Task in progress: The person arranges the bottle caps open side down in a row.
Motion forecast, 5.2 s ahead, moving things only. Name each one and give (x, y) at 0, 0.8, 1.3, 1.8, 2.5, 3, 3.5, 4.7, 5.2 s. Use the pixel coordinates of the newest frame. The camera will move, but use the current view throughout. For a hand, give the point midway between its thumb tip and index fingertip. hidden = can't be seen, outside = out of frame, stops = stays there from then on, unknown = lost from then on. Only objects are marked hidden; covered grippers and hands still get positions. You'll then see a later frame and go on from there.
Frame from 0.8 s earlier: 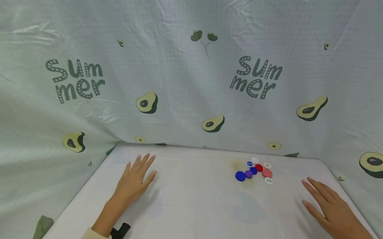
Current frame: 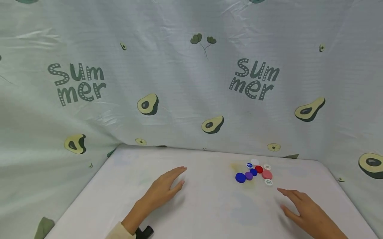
large blue bottle cap: (240, 177) (240, 177) (240, 177) (240, 177) (240, 178) (240, 178) (240, 177) (228, 170) (219, 169)
left hand: (183, 175) (224, 168) (230, 171) (233, 175) (235, 178) (235, 178) (236, 176) (223, 169) (214, 169)
right hand: (275, 200) (250, 191) (249, 186) (248, 183) (242, 182) (241, 181) (241, 181) (228, 172) (220, 170)

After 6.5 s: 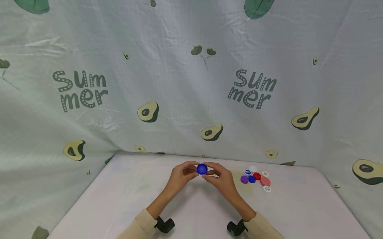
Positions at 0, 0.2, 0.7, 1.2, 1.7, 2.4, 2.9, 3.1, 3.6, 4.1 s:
large blue bottle cap: (202, 169) (196, 169) (185, 168) (179, 165) (178, 164) (179, 166) stops
left hand: (196, 169) (192, 171) (181, 169) (175, 166) (174, 164) (174, 165) (176, 167) (175, 167) (176, 165) (195, 170)
right hand: (200, 170) (197, 170) (185, 167) (179, 165) (177, 165) (179, 166) (181, 167) (181, 167) (187, 167) (222, 169)

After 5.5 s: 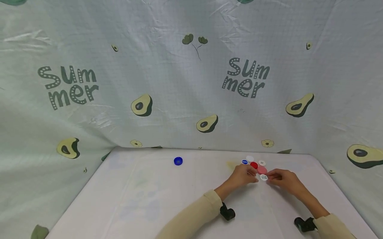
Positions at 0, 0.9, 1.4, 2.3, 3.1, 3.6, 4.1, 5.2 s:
white bottle cap with dark print: (264, 177) (264, 179) (264, 180) (256, 178) (243, 179) (235, 176) (227, 175) (205, 168)
left hand: (255, 177) (261, 180) (261, 181) (252, 178) (239, 180) (232, 176) (223, 175) (201, 166)
right hand: (265, 179) (263, 181) (263, 182) (256, 180) (242, 181) (234, 177) (225, 176) (205, 168)

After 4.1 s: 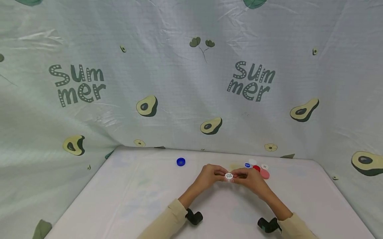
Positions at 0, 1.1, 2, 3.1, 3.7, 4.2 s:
white bottle cap with dark print: (229, 177) (207, 169) (199, 156) (191, 156) (190, 157) (188, 160)
left hand: (225, 177) (203, 167) (195, 157) (187, 156) (186, 158) (184, 160)
right hand: (227, 178) (207, 169) (199, 157) (190, 158) (189, 159) (188, 161)

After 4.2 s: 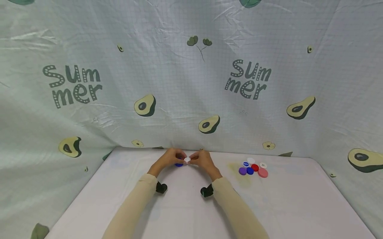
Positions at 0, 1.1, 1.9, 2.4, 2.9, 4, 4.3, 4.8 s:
left hand: (183, 160) (184, 160) (214, 166) (226, 165) (236, 168) (238, 171) (238, 171) (234, 167)
right hand: (187, 161) (190, 165) (240, 169) (246, 169) (244, 170) (242, 172) (242, 172) (238, 167)

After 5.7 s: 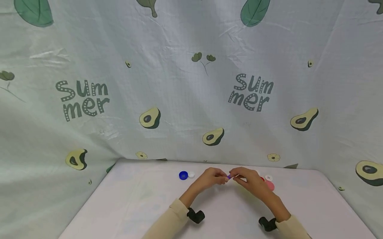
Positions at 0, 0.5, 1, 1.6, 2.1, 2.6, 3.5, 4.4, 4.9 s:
purple bottle cap: (230, 177) (219, 180) (212, 177) (207, 174) (205, 172) (203, 170) (199, 172) (198, 175) (198, 176)
left hand: (225, 178) (213, 178) (207, 179) (204, 174) (202, 173) (199, 171) (196, 173) (195, 177) (194, 178)
right hand: (229, 178) (217, 181) (211, 179) (207, 176) (204, 173) (202, 170) (198, 173) (198, 176) (198, 177)

